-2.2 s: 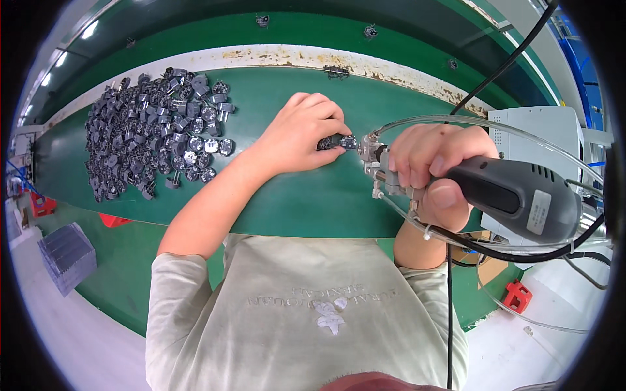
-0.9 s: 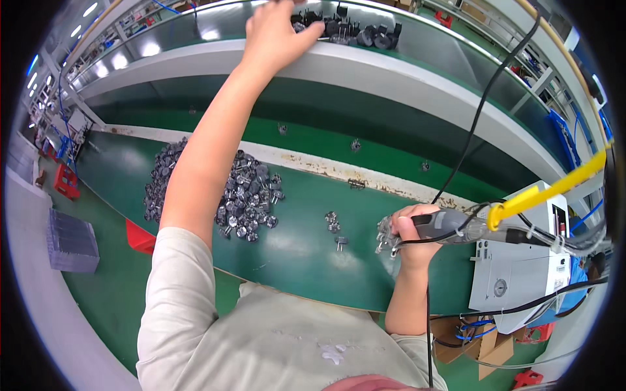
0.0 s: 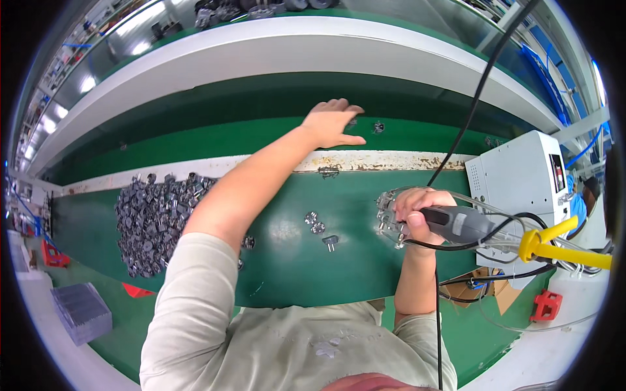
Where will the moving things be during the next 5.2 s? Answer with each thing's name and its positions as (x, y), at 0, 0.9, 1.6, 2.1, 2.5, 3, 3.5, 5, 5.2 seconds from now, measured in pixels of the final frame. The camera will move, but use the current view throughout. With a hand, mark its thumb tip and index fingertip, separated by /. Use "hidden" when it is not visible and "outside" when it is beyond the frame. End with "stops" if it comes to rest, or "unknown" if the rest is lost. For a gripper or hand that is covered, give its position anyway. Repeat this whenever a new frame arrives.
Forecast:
gray electric screwdriver: (448, 222) (462, 227) (405, 248) (348, 228) (338, 236) (416, 207) (468, 230) (438, 250) (432, 244)
dark gray two-pin plug: hidden hidden hidden hidden hidden hidden (365, 235) (330, 236) (327, 236)
left hand: (361, 144)/(359, 110) (379, 142)/(376, 130) (304, 199)/(305, 172) (313, 216)/(308, 185) (284, 212)/(272, 184) (319, 217)/(324, 208) (358, 233)/(360, 215) (330, 236)/(332, 222) (331, 236)/(332, 223)
right hand: (399, 214)/(420, 205) (417, 231)/(430, 215) (380, 274)/(391, 249) (337, 266)/(343, 234) (330, 263)/(338, 235) (371, 223)/(387, 208) (413, 228)/(431, 223) (394, 256)/(411, 237) (386, 252)/(404, 233)

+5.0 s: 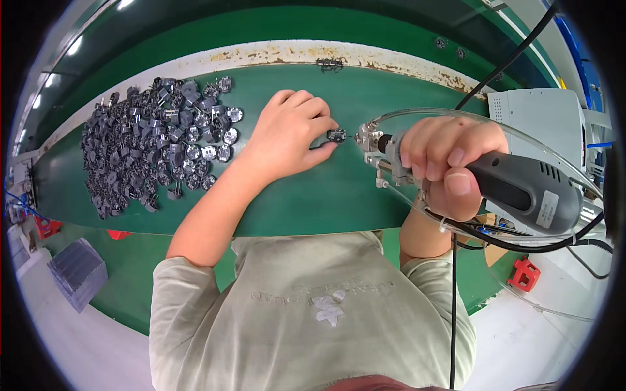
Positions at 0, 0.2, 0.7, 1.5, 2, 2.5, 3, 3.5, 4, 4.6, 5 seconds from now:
gray electric screwdriver: (501, 184) (493, 172) (470, 177) (487, 176) (470, 186) (543, 211) (499, 160) (510, 173) (492, 167) (519, 192) (492, 178)
dark gray two-pin plug: (337, 136) (333, 136) (324, 140) (316, 136) (312, 136) (334, 121) (145, 34) stops
dark gray two-pin plug: (440, 43) (440, 43) (440, 43) (440, 43) (440, 43) (440, 43) (353, 19) (348, 143) (335, 136) (333, 142) (332, 140)
left hand: (327, 146)/(330, 129) (328, 147)/(331, 131) (330, 148)/(331, 132) (327, 147)/(336, 131) (328, 148)/(336, 133) (322, 118)/(324, 104) (348, 28)/(361, 14) (341, 154)/(336, 131) (334, 149)/(334, 133) stops
right hand: (437, 181)/(459, 156) (424, 172)/(448, 148) (373, 153)/(409, 143) (426, 187)/(443, 154) (396, 186)/(414, 164) (495, 226)/(503, 184) (421, 151)/(452, 135) (453, 171)/(468, 148) (433, 171)/(448, 145) (454, 203)/(470, 164) (437, 186)/(447, 154)

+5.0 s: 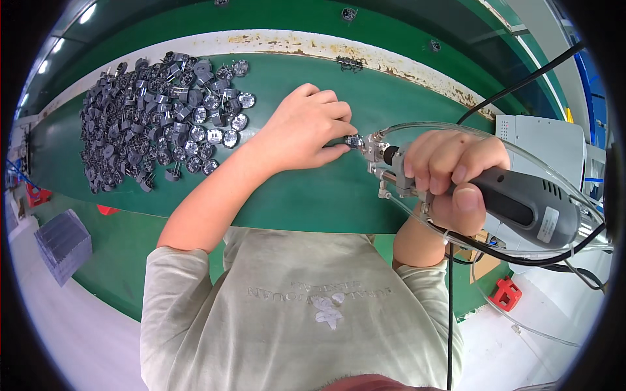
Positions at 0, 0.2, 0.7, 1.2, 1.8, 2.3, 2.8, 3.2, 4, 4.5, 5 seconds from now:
gray electric screwdriver: (504, 200) (502, 200) (488, 195) (475, 192) (518, 197) (528, 197) (508, 190) (505, 196) (504, 199) (497, 172) (507, 200)
dark gray two-pin plug: (354, 141) (353, 141) (350, 140) (352, 145) (332, 2) stops
dark gray two-pin plug: (348, 15) (348, 15) (348, 15) (348, 15) (364, 77) (375, 140) (361, 131) (360, 130) (357, 130) stops
left hand: (340, 148)/(349, 134) (340, 148)/(348, 134) (342, 147)/(349, 134) (342, 149)/(347, 137) (293, 20)/outside (350, 153)/(347, 130) (343, 148)/(348, 131) (343, 147)/(348, 131) (343, 148)/(349, 132) (346, 148)/(349, 131) (339, 145)/(349, 131)

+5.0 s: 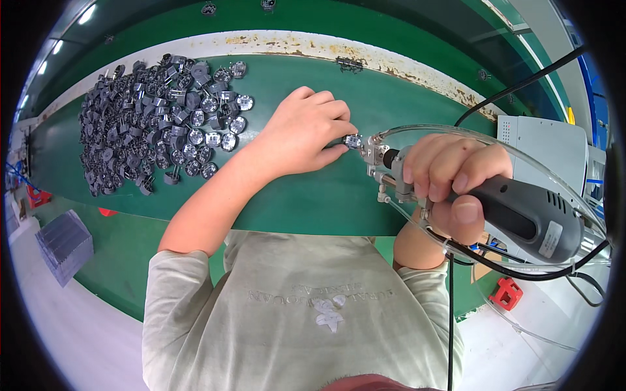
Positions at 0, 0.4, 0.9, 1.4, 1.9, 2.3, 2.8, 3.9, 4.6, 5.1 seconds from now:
gray electric screwdriver: (509, 211) (503, 211) (468, 210) (531, 205) (521, 200) (517, 201) (511, 193) (520, 199) (509, 184) (524, 208)
dark gray two-pin plug: (306, 116) (306, 116) (306, 116) (306, 116) (306, 116) (306, 116) (306, 116) (335, 128) hidden hidden
dark gray two-pin plug: (353, 142) (349, 140) (357, 150) outside outside outside outside hidden hidden hidden
dark gray two-pin plug: (268, 4) (268, 4) (268, 4) (268, 4) (268, 4) (268, 4) outside hidden hidden hidden
left hand: (339, 147)/(349, 133) (341, 147)/(351, 134) (344, 149)/(351, 137) (302, 5)/outside (165, 18)/(151, 6) (164, 24)/(168, 16) (199, 26)/(206, 3) (320, 137)/(333, 121) (370, 38)/(382, 30) (349, 153)/(352, 127)
right hand: (461, 219)/(467, 182) (445, 211)/(456, 179) (387, 208)/(423, 181) (483, 196)/(497, 166) (462, 190)/(484, 164) (468, 198)/(481, 165) (466, 199)/(475, 163) (478, 185)/(489, 160) (464, 162)/(481, 152) (469, 191)/(485, 174)

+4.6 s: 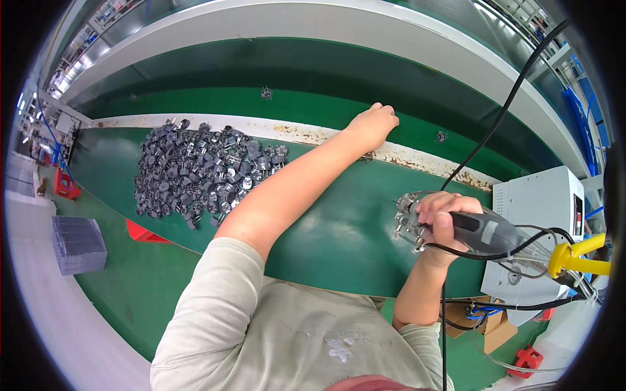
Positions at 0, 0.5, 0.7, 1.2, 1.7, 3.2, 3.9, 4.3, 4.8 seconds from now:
gray electric screwdriver: (473, 228) (477, 237) (465, 230) (456, 231) (455, 233) (447, 238) (486, 241) (494, 241) (471, 235)
dark gray two-pin plug: (458, 140) (458, 140) (360, 210) (359, 210) (359, 211) (361, 212) (379, 119) (370, 116) (370, 116)
dark gray two-pin plug: (441, 137) (441, 137) (441, 137) (441, 137) (441, 137) (441, 137) (384, 127) (354, 124) (357, 209)
left hand: (384, 133)/(393, 125) (360, 225)/(364, 205) (356, 225)/(362, 208) (355, 223)/(363, 209) (355, 224)/(364, 209) (354, 221)/(365, 208) (377, 131)/(378, 113) (348, 127)/(350, 115) (354, 225)/(361, 211)
right hand: (432, 216)/(449, 209) (430, 231)/(447, 222) (424, 230)/(438, 218) (415, 236)/(430, 219) (407, 234)/(426, 219) (408, 243)/(416, 226) (449, 245)/(457, 219) (460, 243)/(463, 223) (436, 243)/(443, 223)

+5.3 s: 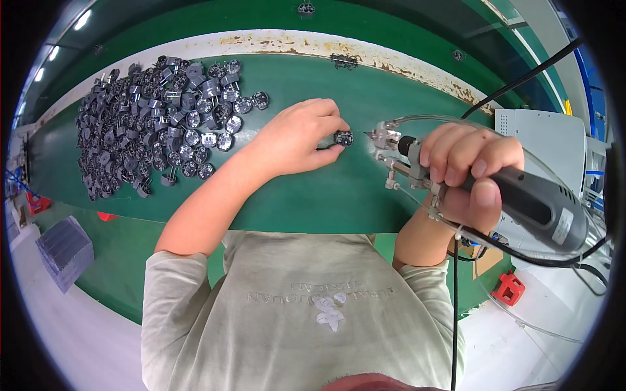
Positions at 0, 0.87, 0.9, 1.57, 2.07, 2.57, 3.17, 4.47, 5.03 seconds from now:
gray electric screwdriver: (523, 198) (508, 192) (508, 192) (498, 198) (535, 234) (502, 206) (473, 202) (524, 199) (507, 196)
dark gray two-pin plug: (343, 138) (336, 140) (337, 141) (344, 143) (330, 144) (332, 144) (333, 144) outside outside
dark gray two-pin plug: (457, 55) (457, 55) (457, 55) (457, 55) (457, 55) (457, 55) (457, 55) (457, 55) (350, 139)
right hand: (482, 200)/(483, 172) (456, 191)/(463, 161) (456, 192)/(462, 162) (418, 171)/(438, 159) (503, 248)/(505, 200) (450, 217)/(455, 178) (374, 200)/(414, 176) (484, 210)/(483, 169) (464, 208)/(461, 162)

